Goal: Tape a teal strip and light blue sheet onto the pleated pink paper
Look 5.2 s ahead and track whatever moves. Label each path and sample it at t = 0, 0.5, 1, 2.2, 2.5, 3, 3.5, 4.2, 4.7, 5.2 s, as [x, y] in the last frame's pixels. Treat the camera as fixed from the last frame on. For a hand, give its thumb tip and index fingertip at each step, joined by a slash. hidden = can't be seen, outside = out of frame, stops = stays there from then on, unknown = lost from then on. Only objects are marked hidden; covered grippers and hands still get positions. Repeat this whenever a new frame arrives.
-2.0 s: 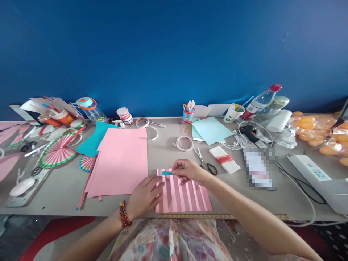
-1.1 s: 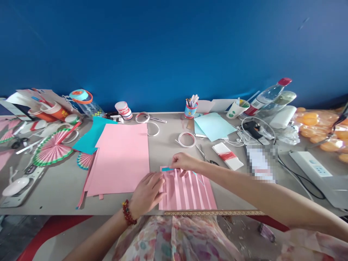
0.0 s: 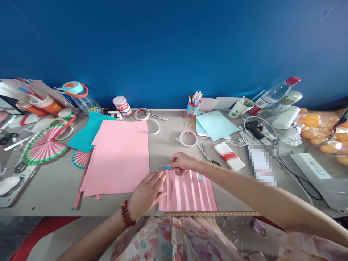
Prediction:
right hand: [166, 167]/[173, 167] [166, 168]/[173, 167] [166, 166]/[174, 167] [167, 167]/[174, 168] [167, 167]/[174, 169] [166, 167]/[174, 168] [172, 168]/[174, 166] [174, 167]/[175, 166] stops

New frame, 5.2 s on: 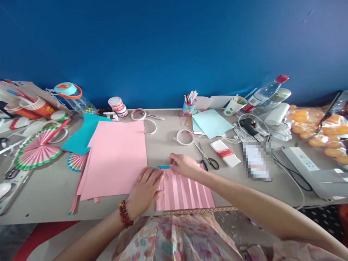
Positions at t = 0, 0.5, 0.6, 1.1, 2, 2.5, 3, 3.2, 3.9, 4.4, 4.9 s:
left hand: [163, 189]/[165, 173] [164, 191]/[164, 172] [165, 191]/[164, 170] [169, 191]/[165, 171] [169, 192]/[167, 172] [171, 191]/[169, 171] [170, 192]/[169, 171] [167, 194]/[166, 172] stops
right hand: [173, 165]/[172, 164] [172, 165]/[171, 165] [172, 165]/[171, 165] [174, 166]/[170, 164] [174, 166]/[170, 165] [177, 166]/[174, 166] [181, 167]/[177, 166] [178, 170]/[173, 168] [184, 166]/[178, 164] [180, 166]/[178, 167] [178, 166]/[175, 167]

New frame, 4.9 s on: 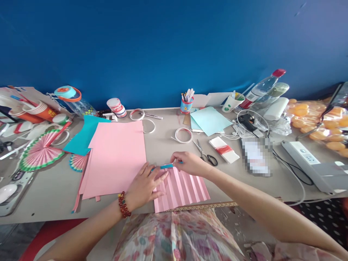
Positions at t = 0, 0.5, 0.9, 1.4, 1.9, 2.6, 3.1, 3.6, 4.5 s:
left hand: [165, 193]/[169, 172] [165, 193]/[169, 173] [165, 193]/[168, 172] [165, 193]/[165, 171] [161, 189]/[168, 178] [163, 185]/[162, 169] [163, 185]/[164, 168] [164, 184]/[164, 168] [167, 182]/[166, 166]

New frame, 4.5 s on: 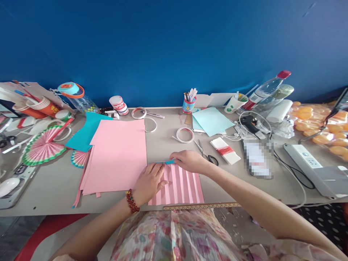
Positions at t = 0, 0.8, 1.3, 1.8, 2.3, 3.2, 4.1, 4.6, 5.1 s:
left hand: [167, 181]/[167, 165] [171, 184]/[168, 165] [171, 184]/[170, 166] [172, 184]/[172, 167] [171, 184]/[173, 166] [171, 185]/[173, 166] [178, 197]/[179, 171] [175, 194]/[174, 165] [178, 190]/[175, 165]
right hand: [177, 160]/[172, 161] [178, 160]/[174, 159] [179, 160]/[175, 160] [180, 161]/[176, 160] [181, 161]/[179, 161] [185, 163]/[181, 162] [180, 162]/[178, 160] [185, 164]/[182, 161] [185, 163]/[180, 160]

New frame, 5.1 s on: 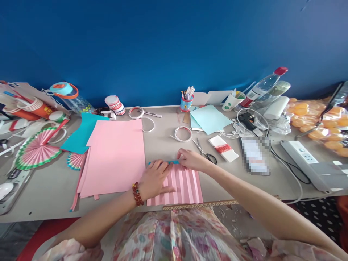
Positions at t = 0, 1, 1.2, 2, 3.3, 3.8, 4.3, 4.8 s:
teal paper strip: [173, 162] [173, 162] [174, 162] [175, 162] [180, 162] [177, 155] stops
pleated pink paper: [175, 183] [175, 184] [174, 184] [175, 184] [176, 184] [172, 178] stops
left hand: [177, 190]/[173, 165] [178, 188]/[175, 164] [178, 188]/[175, 163] [179, 185]/[177, 165] [179, 179]/[179, 166] [175, 171]/[176, 158] stops
right hand: [184, 162]/[178, 160] [184, 162]/[177, 160] [184, 162]/[177, 159] [182, 162]/[178, 160] [189, 161]/[187, 161] [183, 158]/[182, 157] [179, 154]/[179, 152] [182, 154]/[182, 155]

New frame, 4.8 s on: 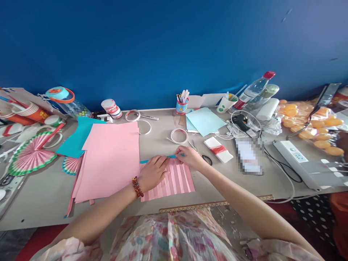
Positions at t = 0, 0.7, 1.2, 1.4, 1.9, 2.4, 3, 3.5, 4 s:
left hand: [169, 171]/[171, 159] [169, 171]/[172, 158] [170, 171]/[172, 158] [171, 171]/[172, 158] [171, 171]/[172, 158] [173, 173]/[174, 158] [175, 172]/[176, 157] [175, 172]/[176, 157] [178, 173]/[179, 157]
right hand: [178, 156]/[178, 157] [177, 155]/[178, 156] [177, 155]/[178, 156] [177, 156]/[179, 157] [179, 155]/[182, 158] [181, 155]/[184, 158] [182, 155]/[185, 158] [181, 154]/[187, 159] [185, 156]/[189, 158]

